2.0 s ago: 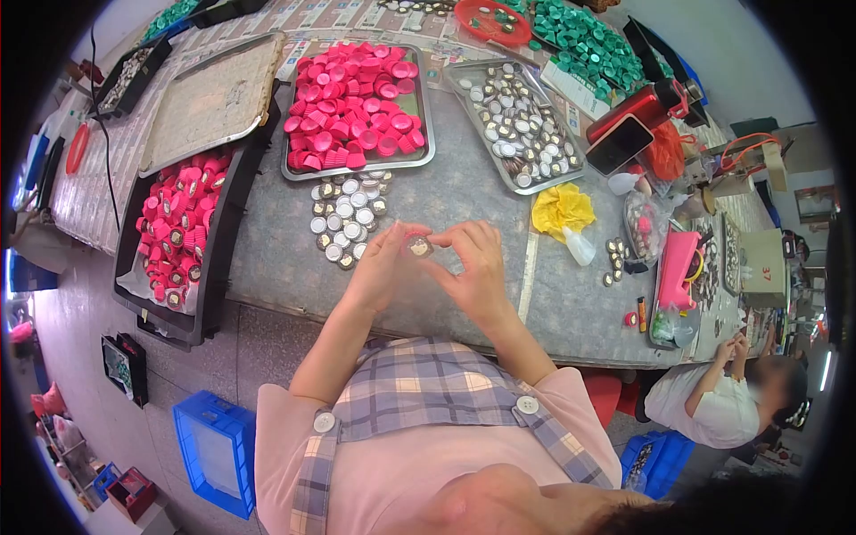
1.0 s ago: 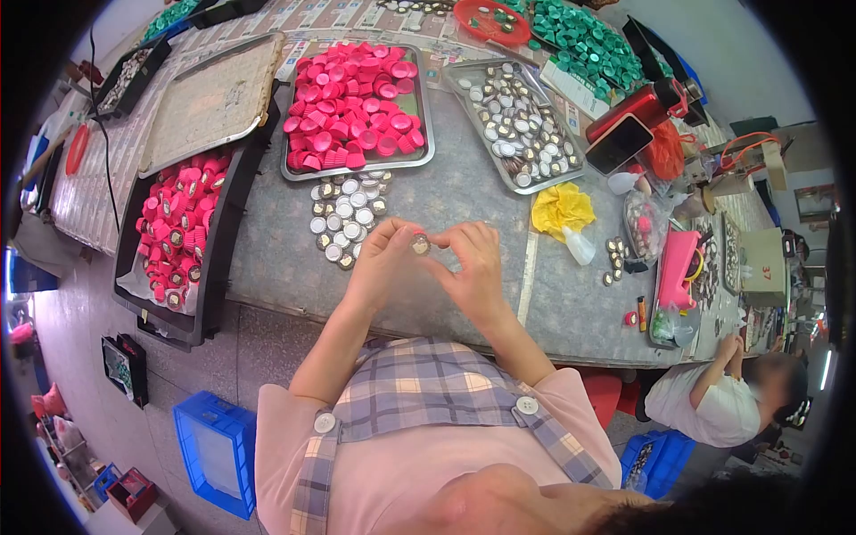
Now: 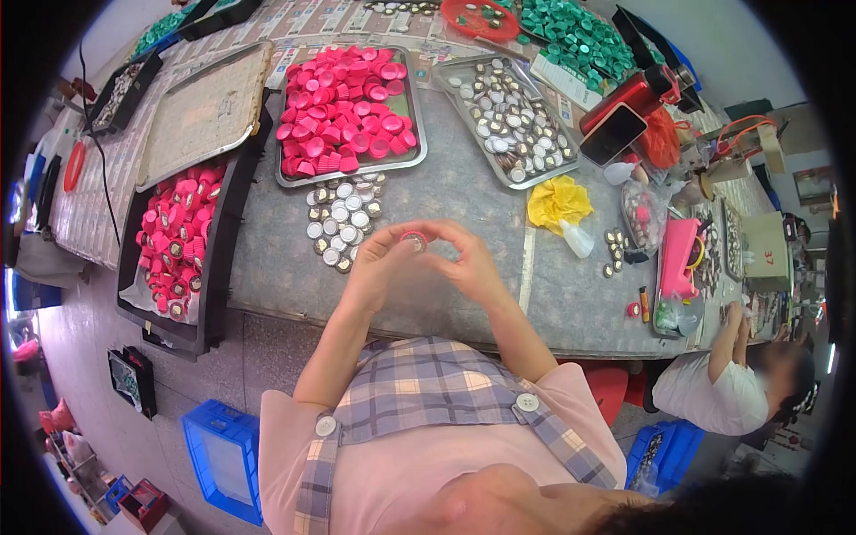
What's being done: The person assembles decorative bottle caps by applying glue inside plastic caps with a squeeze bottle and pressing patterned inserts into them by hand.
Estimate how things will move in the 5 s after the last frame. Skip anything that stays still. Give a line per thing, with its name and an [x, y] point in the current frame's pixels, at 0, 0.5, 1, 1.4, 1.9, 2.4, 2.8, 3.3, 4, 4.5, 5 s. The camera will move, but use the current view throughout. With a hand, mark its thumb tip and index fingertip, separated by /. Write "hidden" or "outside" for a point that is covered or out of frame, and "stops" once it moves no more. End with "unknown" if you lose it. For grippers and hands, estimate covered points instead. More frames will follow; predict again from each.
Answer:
white glue squeeze bottle: [576, 239] [576, 239] [576, 239] [576, 239] [576, 243] [576, 239] [517, 221] [467, 239] [553, 218] [572, 241] [572, 241]
pink plastic cap: [413, 241] [439, 240] [244, 194] hidden hidden hidden hidden hidden hidden hidden hidden
round patterned insert: [413, 243] [438, 244] [241, 196] hidden hidden hidden hidden hidden hidden hidden hidden
pink plastic cap: hidden hidden [409, 139] [403, 182] [410, 239] [405, 237] [404, 246] [408, 252] [382, 223] [311, 211] [317, 217]
round patterned insert: [361, 258] [361, 258] [361, 258] [361, 258] [361, 258] [361, 258] [361, 258] [361, 258] [361, 258] [361, 258] [390, 251]
left hand: [412, 240]/[419, 224] [437, 240]/[447, 226] [238, 197]/[236, 182] [358, 203]/[361, 185] [391, 233]/[417, 219] [380, 225]/[410, 219] [383, 220]/[420, 231] [390, 220]/[419, 240] [385, 232]/[387, 209] [294, 208]/[318, 186] [298, 217]/[317, 202]
right hand: [418, 260]/[421, 229] [443, 240]/[435, 228] [416, 154]/[417, 137] [413, 197]/[414, 182] [571, 238]/[587, 233] [563, 241]/[577, 240] [521, 227]/[533, 203] [440, 248]/[470, 221] [551, 220]/[562, 214] [517, 224]/[527, 211] [388, 262]/[383, 245]

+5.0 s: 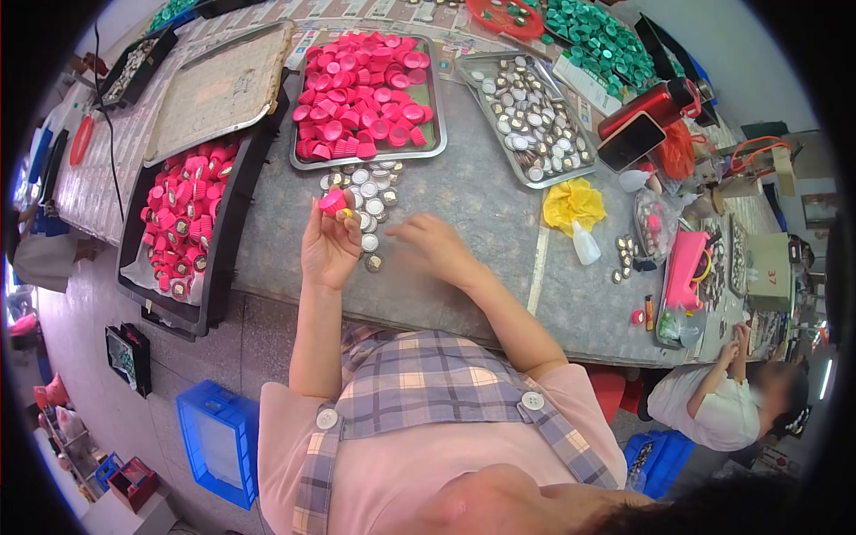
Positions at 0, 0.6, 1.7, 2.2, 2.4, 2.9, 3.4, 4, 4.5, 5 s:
pink plastic cap: [333, 202] [351, 207] [422, 234] [429, 233] [431, 234] [431, 235] [448, 232] [432, 232] hidden hidden
round patterned insert: [415, 242] [443, 236] [459, 231] [454, 233] [454, 234] [450, 236] [458, 234] hidden hidden hidden
pink plastic cap: hidden hidden hidden hidden hidden hidden hidden [416, 137] [418, 137] [426, 236]
left hand: [312, 200]/[334, 186] [330, 204]/[352, 190] [402, 220]/[421, 209] [415, 224]/[432, 217] [415, 225]/[432, 218] [433, 240]/[439, 218] [448, 235]/[457, 218] [423, 236]/[431, 224] [296, 190]/[309, 172] [414, 229]/[430, 210]
right hand: [402, 253]/[398, 235] [439, 226]/[456, 217] [439, 255]/[447, 229] [441, 252]/[449, 228] [441, 254]/[449, 230] [446, 251]/[448, 222] [451, 236]/[443, 220] [429, 236]/[422, 222] [424, 142]/[434, 135] [587, 223]/[599, 214]

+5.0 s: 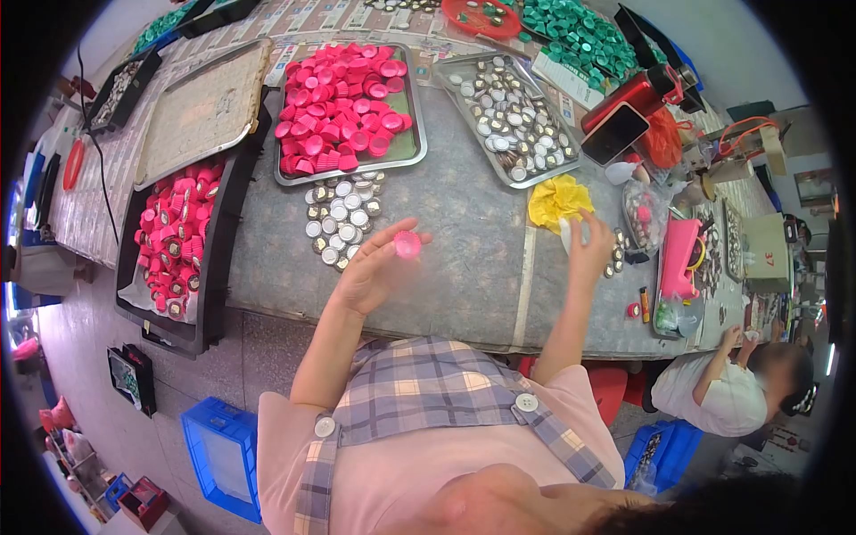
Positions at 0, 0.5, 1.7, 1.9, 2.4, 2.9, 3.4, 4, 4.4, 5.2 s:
white glue squeeze bottle: [570, 237] [572, 241] [471, 247] [467, 248] [505, 238] [569, 240] stops
pink plastic cap: [407, 245] [408, 244] [411, 254] [411, 255] [404, 251] [311, 210] [304, 215] [345, 225] [394, 244] [407, 251]
round patterned insert: [361, 273] [361, 273] [361, 273] [361, 273] [361, 273] [361, 273] [356, 275] [390, 267] [412, 254] [414, 256]
left hand: [395, 239]/[411, 218] [398, 245]/[408, 219] [390, 224]/[419, 242] [394, 229]/[423, 250] [395, 237]/[409, 237] [290, 214]/[307, 185] [288, 215]/[305, 195] [326, 220]/[344, 210] [375, 231]/[389, 225] [388, 233]/[407, 231]
right hand: [573, 220]/[585, 210] [562, 242]/[577, 245] [440, 262]/[478, 226] [437, 263]/[472, 228] [489, 241]/[518, 224] [566, 240]/[580, 240] [368, 288]/[363, 273] [401, 280]/[398, 258] [412, 272]/[424, 244] [419, 273]/[426, 246]

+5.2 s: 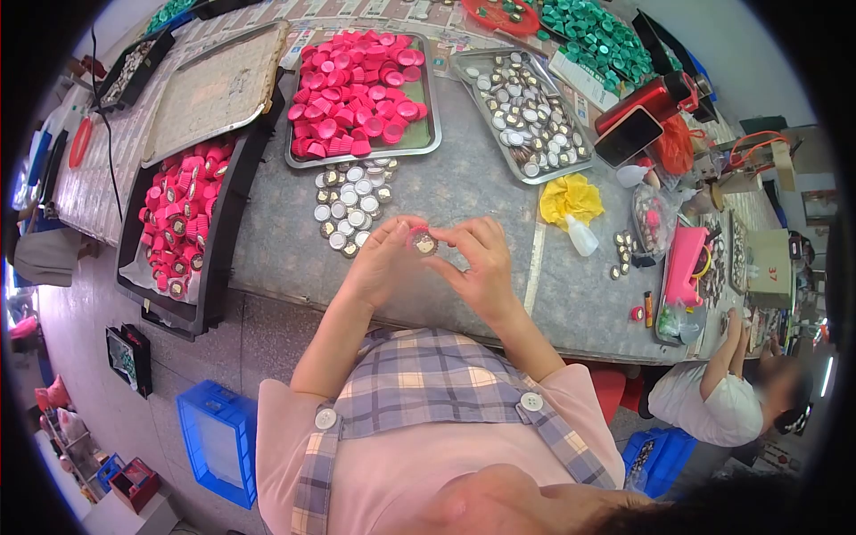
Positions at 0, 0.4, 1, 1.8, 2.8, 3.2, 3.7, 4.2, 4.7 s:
pink plastic cap: [419, 238] [421, 239] [428, 236] [441, 247] [445, 253] [430, 245] [379, 217] [327, 213] [342, 209]
round patterned insert: [425, 243] [428, 242] [430, 241] [439, 252] [451, 257] [496, 246] [624, 244] hidden hidden
round patterned insert: [384, 194] [384, 194] [384, 194] [384, 194] [384, 194] [384, 194] [384, 194] [384, 194] [391, 210]
left hand: [400, 220]/[419, 219] [403, 221]/[422, 223] [416, 229]/[430, 219] [431, 261]/[442, 226] [434, 266]/[443, 233] [426, 251]/[437, 224] [372, 218]/[379, 196] [311, 214]/[325, 196] [328, 209]/[339, 194]

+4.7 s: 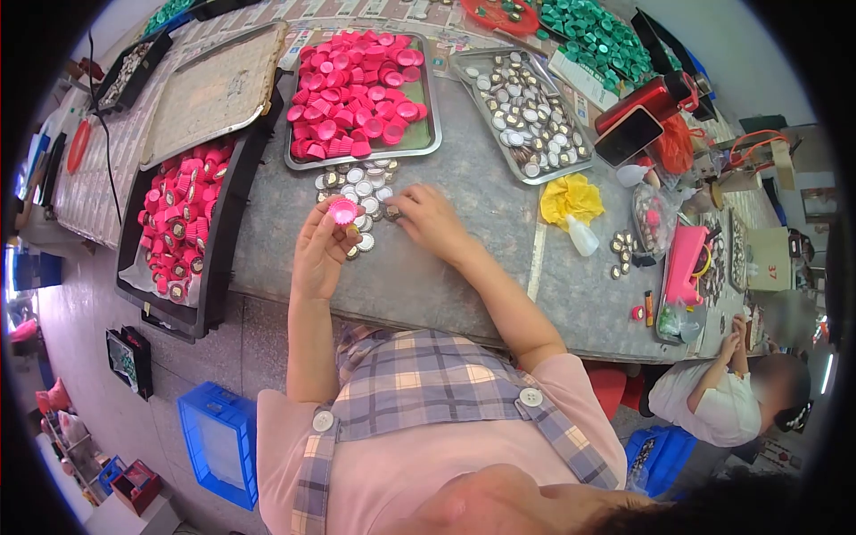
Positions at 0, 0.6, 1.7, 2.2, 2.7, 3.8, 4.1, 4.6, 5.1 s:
pink plastic cap: [342, 211] [350, 215] [414, 237] [418, 235] [413, 232] [290, 208] hidden hidden hidden
round patterned insert: [392, 211] [403, 227] [421, 241] [423, 239] [418, 236] [291, 211] hidden hidden hidden
pink plastic cap: hidden hidden hidden hidden hidden hidden [404, 114] [406, 225] [408, 230]
left hand: [329, 212]/[339, 196] [335, 217]/[346, 199] [403, 242]/[412, 221] [409, 243]/[415, 219] [409, 241]/[412, 217] [289, 213]/[286, 195] [214, 207]/[226, 184] [387, 219]/[409, 208] [392, 226]/[408, 208]
right hand: [398, 221]/[401, 207] [411, 237]/[414, 215] [425, 259]/[435, 232] [427, 256]/[434, 227] [425, 252]/[427, 226] [422, 186]/[416, 172] [400, 128]/[400, 120] [450, 209]/[445, 189] [579, 240]/[592, 239]

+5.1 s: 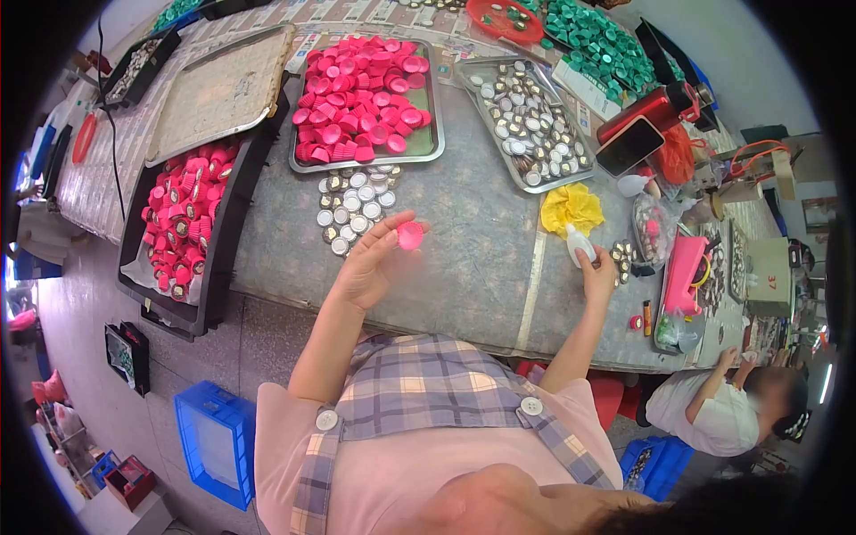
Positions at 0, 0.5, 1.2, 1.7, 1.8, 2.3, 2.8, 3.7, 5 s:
white glue squeeze bottle: [580, 249] [582, 243] [482, 244] [459, 247] [456, 248] [508, 230] [580, 248] stops
pink plastic cap: [409, 235] [395, 239] [408, 248] [410, 250] [410, 249] [404, 244] [304, 208] [297, 223] [391, 234]
pile of round inserts: [354, 206] [354, 206] [354, 206] [354, 206] [354, 206] [354, 206] [354, 206] [374, 201] [380, 196]
left hand: [393, 231]/[410, 214] [374, 220]/[402, 220] [381, 214]/[421, 240] [389, 210]/[427, 241] [390, 210]/[426, 240] [395, 222]/[411, 239] [274, 200]/[307, 177] [277, 215]/[298, 205] [377, 231]/[394, 217]
right hand: [579, 249]/[591, 248] [575, 241]/[584, 239] [453, 255]/[494, 219] [429, 256]/[461, 226] [427, 258]/[458, 227] [497, 230]/[519, 215] [578, 246]/[592, 245] [373, 239]/[365, 207] [445, 254]/[451, 234]

